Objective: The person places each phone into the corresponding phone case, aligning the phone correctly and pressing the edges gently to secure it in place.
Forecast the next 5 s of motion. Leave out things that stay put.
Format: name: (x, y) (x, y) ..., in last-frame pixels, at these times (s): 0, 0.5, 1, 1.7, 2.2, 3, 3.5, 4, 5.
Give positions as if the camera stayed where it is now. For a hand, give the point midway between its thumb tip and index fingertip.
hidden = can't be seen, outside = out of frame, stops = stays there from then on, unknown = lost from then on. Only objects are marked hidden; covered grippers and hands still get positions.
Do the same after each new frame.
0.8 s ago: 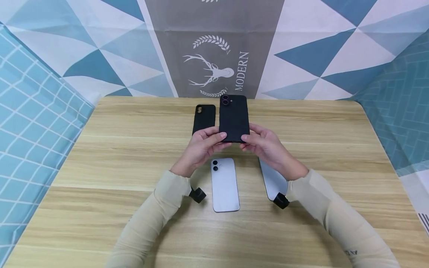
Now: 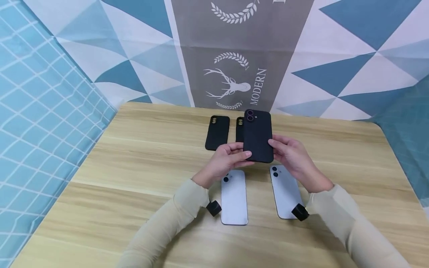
dark phone in black case: (258, 136) (276, 134) (292, 135) (299, 136) stops
left hand: (247, 152) (230, 142) (207, 132) (211, 134) (210, 136) (207, 135) stops
right hand: (264, 138) (283, 136) (299, 135) (308, 135) (309, 134) (297, 144) (297, 147) (301, 155) (283, 188)

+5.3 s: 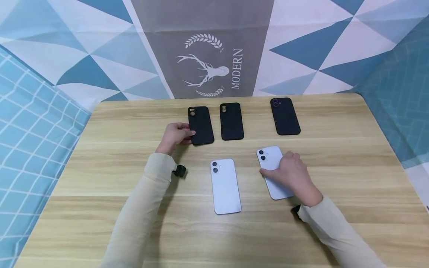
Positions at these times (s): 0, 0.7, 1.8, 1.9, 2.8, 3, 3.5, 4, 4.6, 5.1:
black phone case: (200, 125) (199, 125) (227, 135) (230, 137) (252, 150) (254, 150) (256, 152) (258, 152) stops
white phone: (275, 173) (278, 173) (275, 156) (275, 156) (273, 153) (274, 152) (274, 154) (275, 157) (262, 152) (261, 152)
left hand: (188, 128) (184, 127) (211, 139) (214, 142) (237, 152) (239, 154) (241, 156) (244, 158) (246, 159) (248, 157)
right hand: (273, 169) (278, 163) (276, 148) (276, 147) (275, 142) (273, 141) (270, 141) stops

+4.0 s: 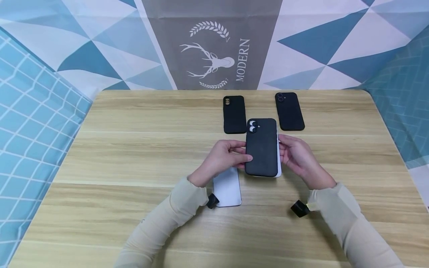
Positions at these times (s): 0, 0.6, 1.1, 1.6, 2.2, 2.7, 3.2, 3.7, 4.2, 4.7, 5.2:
black phone case: (261, 147) (264, 147) (265, 147) (268, 151) (273, 165) (269, 162) (254, 138) (249, 133) (249, 133) (246, 133) (244, 132)
white phone: (278, 153) (265, 147) (265, 147) (268, 151) (273, 165) (269, 162) (254, 138) (249, 133) (249, 133) (246, 133) (244, 132)
left hand: (247, 153) (249, 154) (251, 152) (247, 143) (248, 147) (244, 146) (225, 132) (220, 130) (219, 131) (217, 131) (216, 130)
right hand: (273, 136) (273, 136) (273, 133) (268, 140) (264, 152) (266, 144) (273, 139) (266, 153) (268, 151) stops

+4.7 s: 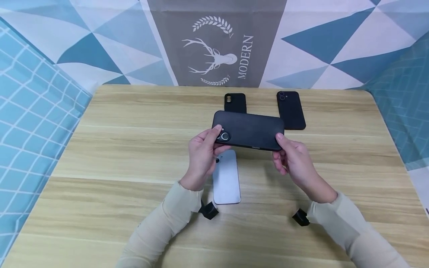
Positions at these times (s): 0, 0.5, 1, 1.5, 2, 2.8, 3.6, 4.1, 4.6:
black phone case: (248, 131) (246, 129) (246, 128) (253, 126) (247, 127) (262, 156) (262, 146) (259, 148) (261, 130)
white phone: (248, 131) (246, 129) (246, 128) (253, 126) (247, 127) (262, 156) (262, 146) (259, 148) (261, 130)
left hand: (219, 128) (217, 128) (218, 127) (239, 137) (243, 137) (249, 160) (250, 152) (241, 148) (243, 137)
right hand: (276, 147) (273, 149) (272, 143) (272, 141) (262, 149) (268, 141) (276, 137) (285, 141) (287, 138)

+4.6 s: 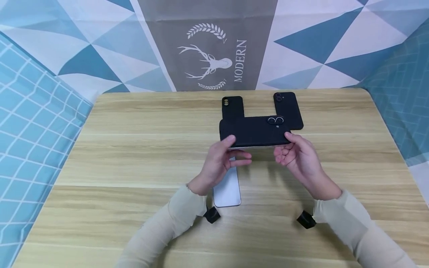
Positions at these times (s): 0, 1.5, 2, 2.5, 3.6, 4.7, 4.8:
black phone case: (255, 132) (245, 134) (254, 132) (259, 132) (272, 131) (266, 131) (265, 131)
white phone: (255, 132) (245, 134) (254, 132) (259, 132) (272, 131) (266, 131) (265, 131)
left hand: (238, 139) (250, 139) (244, 139) (249, 143) (246, 148) (245, 154) (245, 154)
right hand: (281, 138) (265, 148) (274, 146) (263, 148) (263, 149) (252, 146) (251, 146)

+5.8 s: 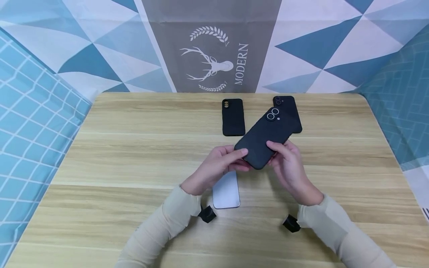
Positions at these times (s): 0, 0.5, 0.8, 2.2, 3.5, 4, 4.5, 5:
black phone case: (265, 138) (261, 139) (255, 132) (306, 114) (315, 117) stops
white phone: (265, 138) (261, 139) (255, 132) (306, 114) (315, 117) stops
left hand: (246, 156) (243, 155) (241, 152) (227, 122) (229, 123) (228, 122) (223, 123) (219, 123)
right hand: (265, 140) (261, 143) (255, 152) (312, 115) (325, 116) (316, 121) (312, 127) (312, 127)

